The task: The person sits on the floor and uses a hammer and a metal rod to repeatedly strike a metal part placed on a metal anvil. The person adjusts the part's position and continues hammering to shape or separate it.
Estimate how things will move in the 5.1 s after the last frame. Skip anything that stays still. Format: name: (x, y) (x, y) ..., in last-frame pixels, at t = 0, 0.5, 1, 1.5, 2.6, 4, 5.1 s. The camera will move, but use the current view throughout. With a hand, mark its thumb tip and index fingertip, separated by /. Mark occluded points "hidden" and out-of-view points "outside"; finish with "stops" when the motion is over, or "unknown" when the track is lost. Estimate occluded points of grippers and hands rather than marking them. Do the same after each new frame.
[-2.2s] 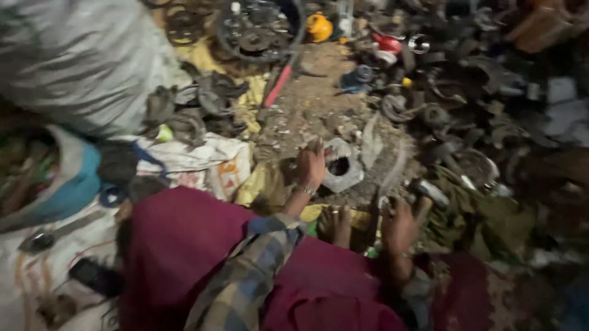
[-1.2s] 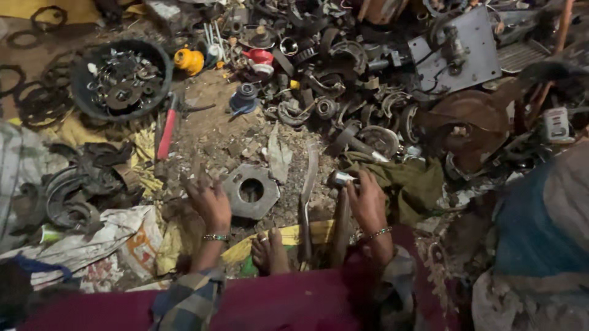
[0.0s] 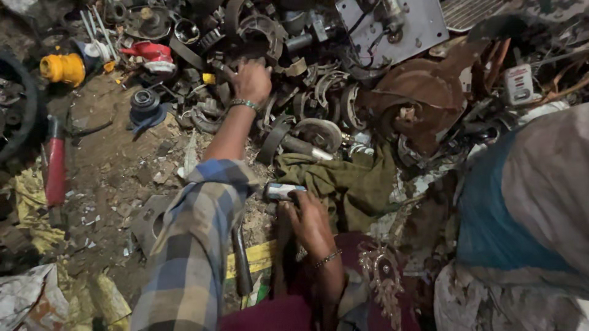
wooden-handled hammer: (285, 213) (285, 214) (293, 205) (290, 207) (281, 225) (284, 218) (200, 236)
curved metal brake shoe: hidden hidden hidden (300, 68) (167, 245) (178, 237) (160, 233)
left hand: (269, 74)/(262, 61) (285, 87)/(277, 80) (311, 75)/(310, 79) (311, 73)/(303, 76) (156, 266)/(159, 249) (172, 263)/(170, 246) (168, 288)/(161, 262)
right hand: (286, 206)/(293, 191) (284, 206)/(291, 193) (288, 203)/(294, 193) (287, 206)/(292, 192) (270, 241)/(273, 226) (273, 236)/(274, 237) (196, 283)/(205, 260)

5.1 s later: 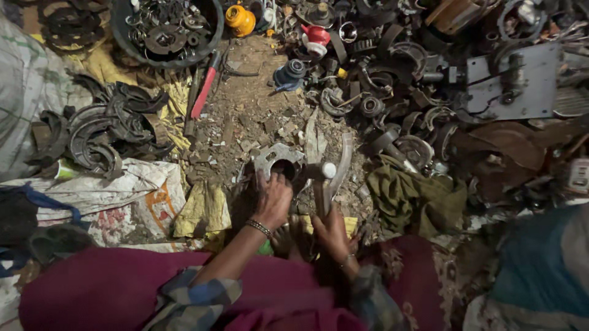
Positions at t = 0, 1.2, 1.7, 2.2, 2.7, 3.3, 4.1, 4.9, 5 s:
wooden-handled hammer: (321, 187) (409, 187) (432, 181) (360, 163) (326, 191) (317, 188) (344, 177) (398, 171) (473, 209)
left hand: (282, 215)/(283, 193) (284, 202)/(285, 194) (281, 202)/(283, 197) (284, 199)/(283, 192) (282, 198)/(283, 194) (282, 198)/(284, 192) (290, 197)/(290, 188) stops
right hand: (317, 217)/(326, 204) (348, 208)/(363, 192) (381, 203)/(388, 198) (346, 197)/(353, 190) (319, 208)/(328, 203) (317, 207)/(328, 200) (336, 205)/(342, 202) (375, 204)/(392, 193) (387, 210)/(404, 199)

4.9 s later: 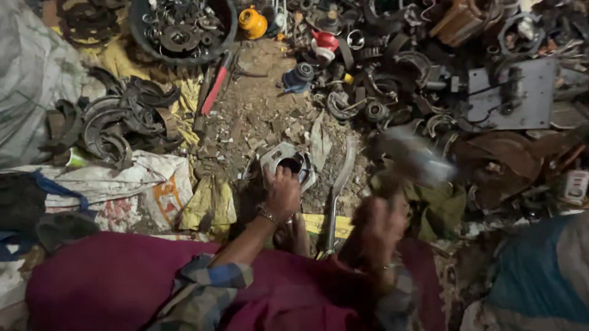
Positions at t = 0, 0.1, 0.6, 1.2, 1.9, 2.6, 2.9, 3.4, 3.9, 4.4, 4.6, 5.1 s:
wooden-handled hammer: (403, 173) (476, 212) (375, 181) (360, 174) (361, 176) (355, 174) (403, 195) (480, 201) (364, 179) (326, 193) (369, 183) (333, 195)
left hand: (293, 191)/(294, 184) (292, 191)/(293, 187) (298, 192)/(294, 184) (291, 190)/(293, 181) (293, 192)/(294, 176) (297, 185)/(296, 178) (296, 191)/(298, 181) (298, 184)/(298, 178) (296, 201)/(296, 175) (296, 184)/(296, 177) (299, 181)/(296, 177) (299, 187)/(302, 174)
right hand: (379, 204)/(396, 194) (391, 211)/(407, 200) (366, 208)/(369, 200) (357, 209)/(361, 200) (356, 206)/(364, 194) (347, 206)/(351, 201) (341, 207)/(351, 198) (400, 207)/(397, 205) (357, 214)/(360, 213) (332, 219)/(334, 222) (359, 218)/(361, 216) (333, 218)/(337, 217)

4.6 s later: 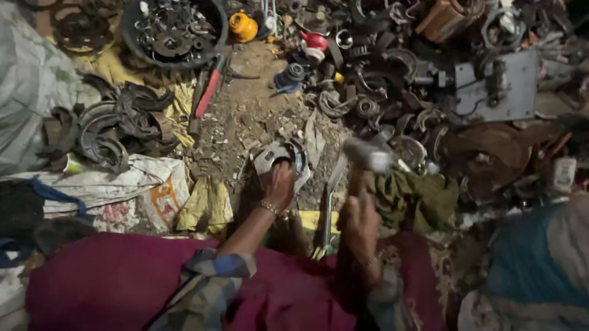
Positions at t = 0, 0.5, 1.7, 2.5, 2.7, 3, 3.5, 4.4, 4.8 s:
wooden-handled hammer: (362, 172) (328, 185) (384, 182) (363, 194) (363, 193) (364, 193) (360, 193) (406, 163) (325, 169)
curved metal brake shoe: (298, 159) (305, 156) (306, 147) (291, 159) (298, 181) (300, 174) (297, 165) (300, 160) (298, 158)
left hand: (294, 174)/(291, 170) (294, 179)/(297, 167) (295, 172)/(298, 161) (298, 153)/(293, 149) (294, 149)/(288, 154) (293, 143)/(285, 144) (295, 187)/(289, 156) (289, 186)/(288, 180) (289, 183)/(290, 182)
right hand: (353, 206)/(355, 204) (329, 208)/(333, 207) (331, 208)/(337, 208) (357, 201)/(349, 212) (357, 200)/(350, 211) (357, 199)/(350, 209) (355, 197)/(350, 208) (369, 196)/(376, 186) (320, 188)/(333, 174)

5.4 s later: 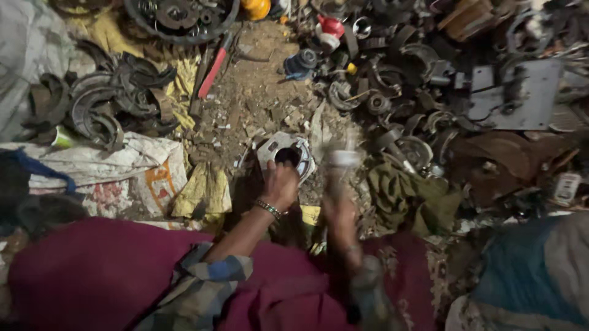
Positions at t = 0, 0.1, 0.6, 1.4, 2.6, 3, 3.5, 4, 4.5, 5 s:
wooden-handled hammer: (339, 173) (334, 170) (416, 177) (318, 178) (459, 199) (361, 170) (320, 181) (490, 226) (400, 169) (333, 183)
left hand: (289, 181)/(290, 180) (288, 179)/(290, 178) (289, 183)/(291, 180) (290, 179)/(292, 177) (297, 178)/(294, 174) (294, 178)/(295, 168) (290, 182)/(295, 173) (294, 178)/(296, 168) stops
right hand: (328, 195)/(340, 186) (324, 194)/(331, 191) (345, 189)/(356, 179) (317, 203)/(327, 199) (386, 209)/(394, 194) (349, 204)/(352, 198) (328, 205)/(335, 196) (361, 199)/(372, 186) (382, 203)/(389, 190) (333, 202)/(343, 195)

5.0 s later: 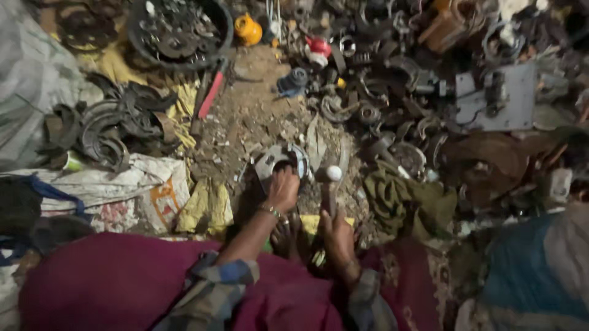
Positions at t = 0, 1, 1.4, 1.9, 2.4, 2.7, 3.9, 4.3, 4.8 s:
wooden-handled hammer: (329, 188) (436, 177) (325, 191) (466, 216) (408, 172) (430, 207) (436, 209) (339, 190) (365, 201)
left hand: (289, 186)/(292, 175) (289, 186)/(294, 176) (288, 184)/(294, 173) (295, 179)/(290, 163) (295, 174)/(294, 171) (298, 170)/(292, 168) (296, 168)/(290, 170) (295, 178)/(289, 170) (294, 186)/(290, 176)
right hand: (330, 206)/(339, 200) (378, 208)/(384, 197) (323, 209)/(333, 205) (357, 206)/(363, 203) (379, 204)/(385, 191) (341, 206)/(348, 201) (372, 210)/(370, 206) (337, 215)/(340, 218) (367, 211)/(356, 221)

